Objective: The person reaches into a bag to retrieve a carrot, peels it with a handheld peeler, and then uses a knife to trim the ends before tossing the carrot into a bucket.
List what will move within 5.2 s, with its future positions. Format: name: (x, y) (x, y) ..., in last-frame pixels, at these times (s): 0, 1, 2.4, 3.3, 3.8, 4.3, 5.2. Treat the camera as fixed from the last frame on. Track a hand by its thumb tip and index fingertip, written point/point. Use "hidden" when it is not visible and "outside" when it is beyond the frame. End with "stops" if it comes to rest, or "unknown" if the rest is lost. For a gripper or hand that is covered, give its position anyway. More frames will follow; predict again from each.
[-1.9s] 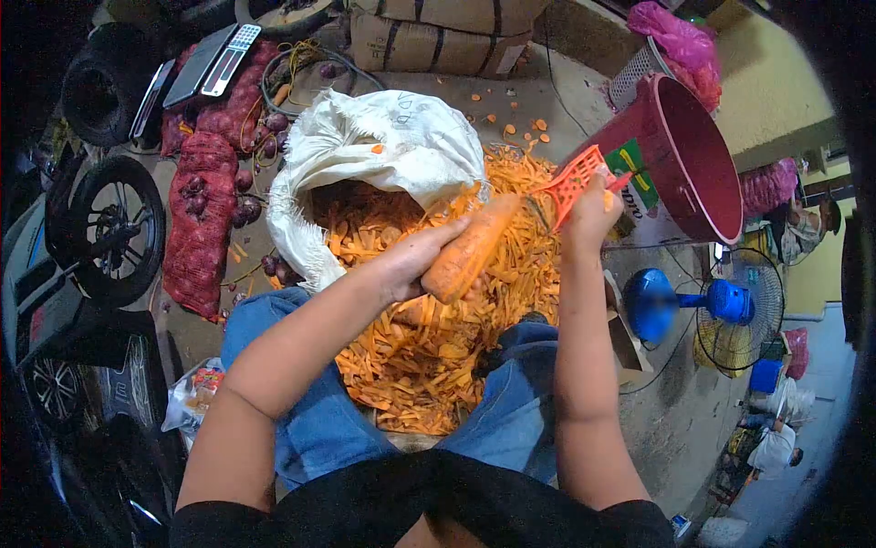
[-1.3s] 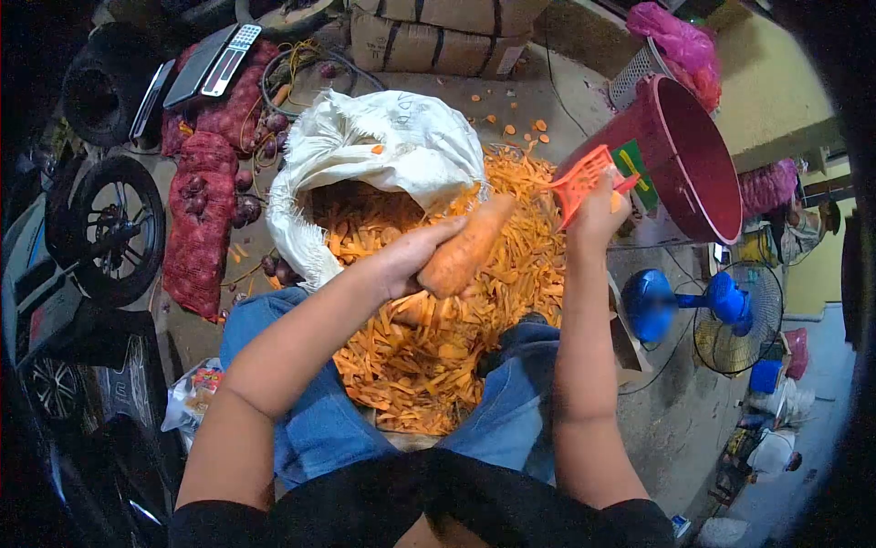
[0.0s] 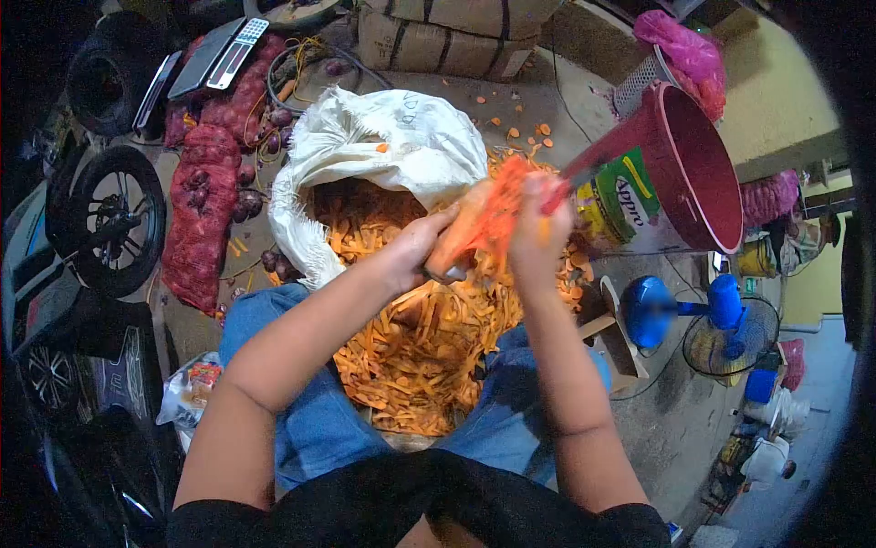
large tapered carrot: (460, 230) (484, 257) (466, 242) (464, 241) (451, 241) (464, 247) (459, 250)
orange plastic peeler: (498, 210) (581, 189) (547, 190) (479, 222) (475, 222) (577, 186) (568, 185)
red-handled knife: (567, 185) (636, 186) (620, 182) (543, 187) (549, 190) (638, 178) (627, 175)
left hand: (457, 212)/(480, 227) (471, 227)/(490, 242) (467, 216)/(485, 234) (460, 213)/(484, 227) (458, 211)/(480, 230) (465, 222)/(478, 240) (465, 231)/(477, 242)
right hand: (540, 178)/(533, 184) (604, 171)/(593, 175) (586, 171)/(571, 179) (528, 181)/(520, 189) (523, 180)/(515, 183) (610, 171)/(596, 176) (599, 165)/(586, 171)

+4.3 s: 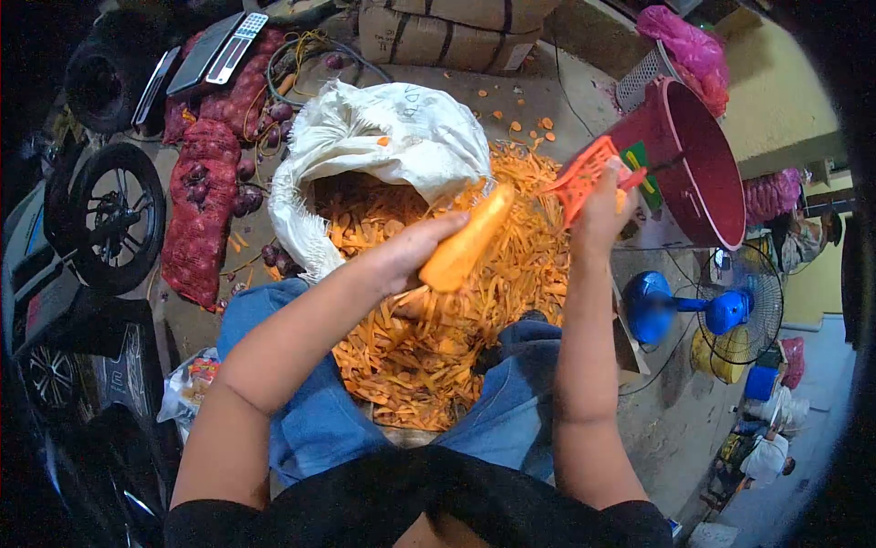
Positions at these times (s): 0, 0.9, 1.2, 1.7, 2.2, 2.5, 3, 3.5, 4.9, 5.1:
large tapered carrot: (467, 241) (462, 243) (442, 213) (439, 217) (451, 238) (471, 279) (437, 242) (433, 222) (443, 234) (448, 258)
orange plastic peeler: (582, 179) (572, 179) (513, 203) (511, 195) (461, 218) (551, 178) (545, 176) (578, 178) (480, 205) (491, 200)
red-handled knife: (643, 173) (632, 170) (537, 159) (561, 156) (516, 169) (596, 157) (592, 149) (643, 181) (550, 167) (555, 169)
left hand: (468, 215)/(481, 234) (469, 224)/(480, 235) (458, 218)/(452, 201) (445, 183)/(460, 206) (452, 200)/(475, 213) (478, 242)/(494, 263) (457, 256)/(455, 221) (442, 188)/(456, 205) (447, 201)/(471, 221) (452, 208)/(475, 231)
right hand: (615, 165)/(601, 170) (604, 159)/(591, 164) (532, 166)/(539, 167) (525, 167)/(521, 177) (487, 174)/(486, 185) (572, 160)/(571, 171) (572, 148)/(560, 155) (609, 161)/(597, 163) (526, 164)/(512, 172) (531, 167)/(523, 174)

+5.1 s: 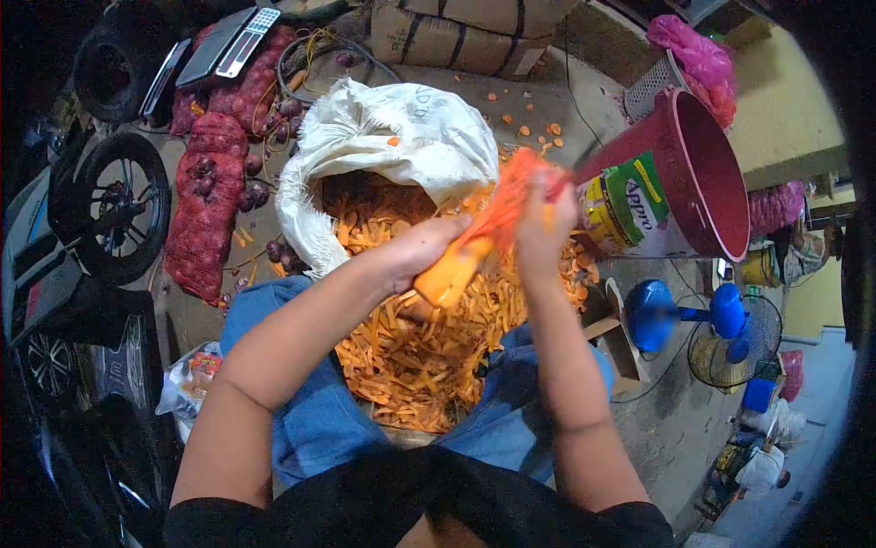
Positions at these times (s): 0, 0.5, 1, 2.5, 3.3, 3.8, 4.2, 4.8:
large tapered carrot: (458, 260) (460, 251) (458, 240) (459, 207) (446, 181) (487, 245) (452, 246) (761, 175)
orange plastic peeler: (504, 204) (470, 229) (557, 187) (478, 252) (488, 237) (504, 207) (549, 203) (720, 256)
red-handled knife: (568, 177) (528, 184) (608, 160) (507, 185) (496, 185) (524, 202) (588, 170) (758, 276)
left hand: (464, 211)/(486, 235) (467, 206)/(489, 219) (476, 243)/(471, 220) (471, 226)/(470, 184) (449, 205)/(442, 175) (481, 265)/(491, 231) (434, 262)/(440, 236) (754, 151)/(778, 147)
right hand: (544, 173)/(536, 180) (515, 180)/(511, 190) (587, 163)/(579, 165) (482, 194)/(458, 192) (494, 198)/(503, 200) (509, 215)/(512, 217) (564, 174)/(556, 181) (747, 245)/(735, 241)

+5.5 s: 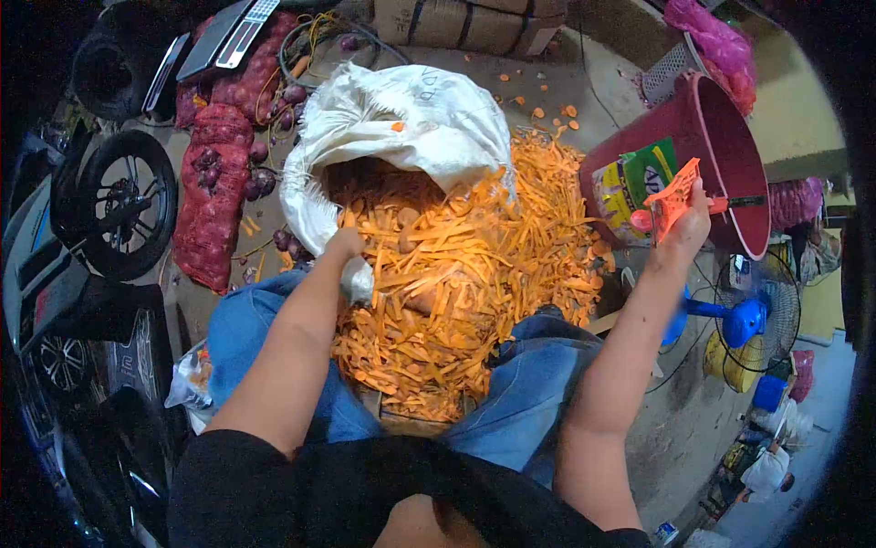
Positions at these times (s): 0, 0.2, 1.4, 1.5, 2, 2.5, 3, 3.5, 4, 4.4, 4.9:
orange plastic peeler: (672, 200) (638, 182) (587, 162) (588, 162) (584, 170) (605, 190) (531, 189) (503, 192) (585, 173) (583, 172) (555, 170)
red-handled knife: (725, 204) (696, 173) (627, 130) (627, 131) (624, 137) (658, 172) (598, 160) (578, 148) (648, 163) (633, 164) (613, 152)
shorter blunt carrot: hidden hidden hidden hidden hidden (374, 178) (471, 219) (481, 216) (486, 231) (499, 253) (488, 245)
left hand: (361, 240)/(357, 237) (368, 204)/(365, 204) (344, 170)/(341, 173) (342, 170)/(338, 172) (339, 166)/(337, 169) (363, 171)/(383, 178) (461, 183)/(504, 205) (482, 182)/(511, 195) (491, 204)/(510, 225) (494, 213)/(514, 239) (494, 206)/(510, 232)
right hand: (700, 181)/(687, 170) (666, 157)/(655, 155) (602, 130)/(600, 134) (603, 132)/(600, 136) (599, 139)/(598, 145) (626, 162)/(618, 170) (566, 153)/(548, 168) (547, 145)/(529, 162) (613, 151)/(598, 161) (611, 149)/(602, 159) (591, 145)/(582, 152)

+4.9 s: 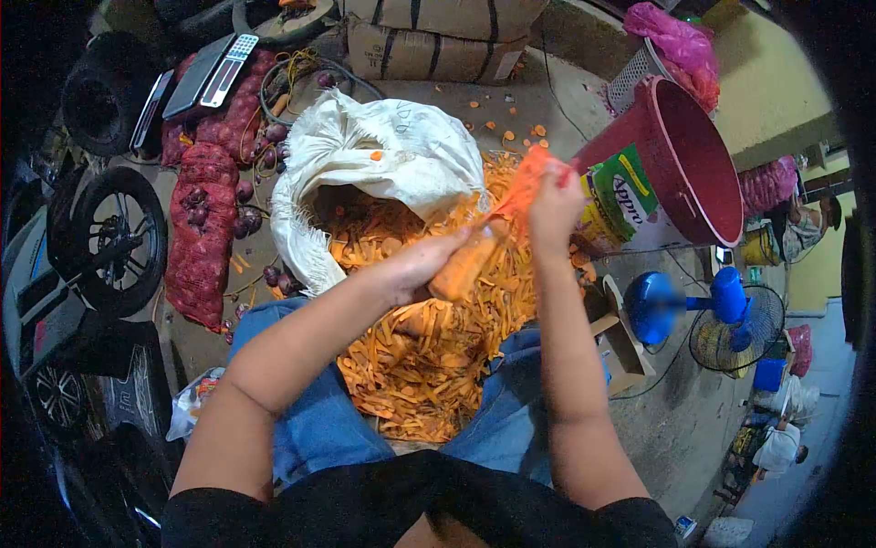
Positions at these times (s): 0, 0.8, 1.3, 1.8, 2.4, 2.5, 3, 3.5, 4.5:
orange plastic peeler: (520, 189) (557, 183) (575, 185) (478, 217) (479, 220) (508, 200) (505, 197) (481, 218) (581, 189)
red-handled knife: (572, 166) (611, 168) (626, 177) (542, 178) (538, 177) (569, 173) (559, 175) (548, 176) (635, 188)
left hand: (467, 228)/(485, 250) (465, 225)/(484, 247) (471, 231)/(487, 250) (451, 211)/(481, 229) (463, 213)/(487, 232) (470, 221)/(491, 242) (466, 222)/(491, 242) (465, 215)/(489, 233) (469, 232)/(489, 254)
right hand: (551, 162)/(544, 170) (582, 163)/(567, 174) (598, 166)/(586, 176) (519, 175)/(504, 185) (524, 172)/(514, 186) (550, 168)/(540, 182) (542, 169)/(532, 179) (526, 173)/(515, 183) (611, 175)/(598, 180)

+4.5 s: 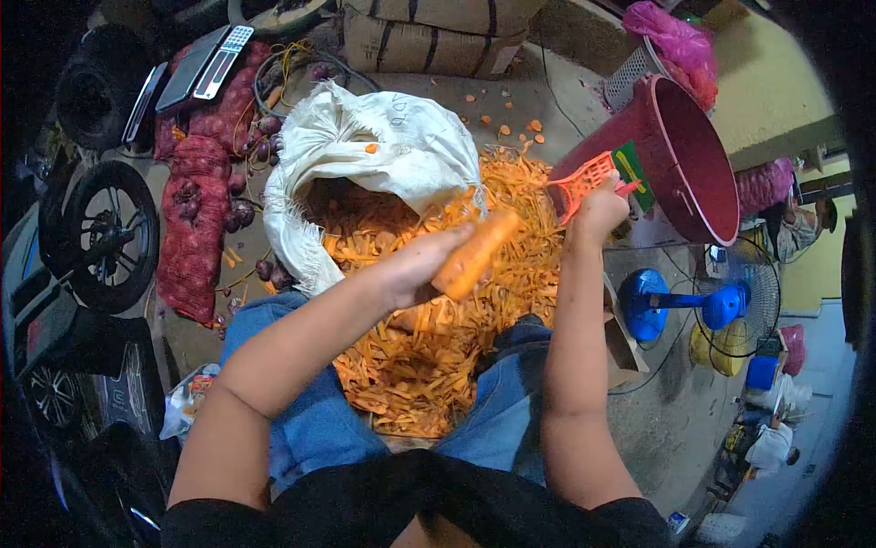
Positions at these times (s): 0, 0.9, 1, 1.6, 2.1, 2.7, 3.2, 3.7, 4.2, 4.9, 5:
orange plastic peeler: (580, 185) (580, 183) (546, 182) (582, 181) (470, 214) (541, 192) (505, 195) (491, 199) (543, 184) (492, 199) (552, 179)
red-handled knife: (635, 185) (639, 182) (611, 171) (643, 184) (536, 171) (600, 162) (546, 161) (550, 164) (594, 171) (548, 170) (601, 169)
shorter blunt carrot: (475, 253) (472, 245) (463, 234) (459, 231) (455, 242) (443, 231) (434, 213) (450, 222) (472, 250) (460, 246) (477, 259)
left hand: (467, 227)/(487, 249) (463, 216)/(484, 241) (452, 208)/(477, 227) (454, 201)/(475, 220) (450, 201)/(480, 214) (446, 208)/(459, 224) (438, 239)/(428, 207) (445, 194)/(474, 208) (467, 218)/(488, 243) (461, 210)/(485, 229) (474, 229)/(490, 250)
right hand: (611, 171)/(597, 176) (605, 169)/(592, 173) (580, 161)/(565, 165) (617, 165)/(602, 168) (500, 170)/(499, 180) (569, 162)/(557, 170) (516, 164)/(517, 167) (514, 166)/(502, 177) (574, 164)/(563, 174) (532, 164)/(525, 176) (578, 161)/(569, 172)

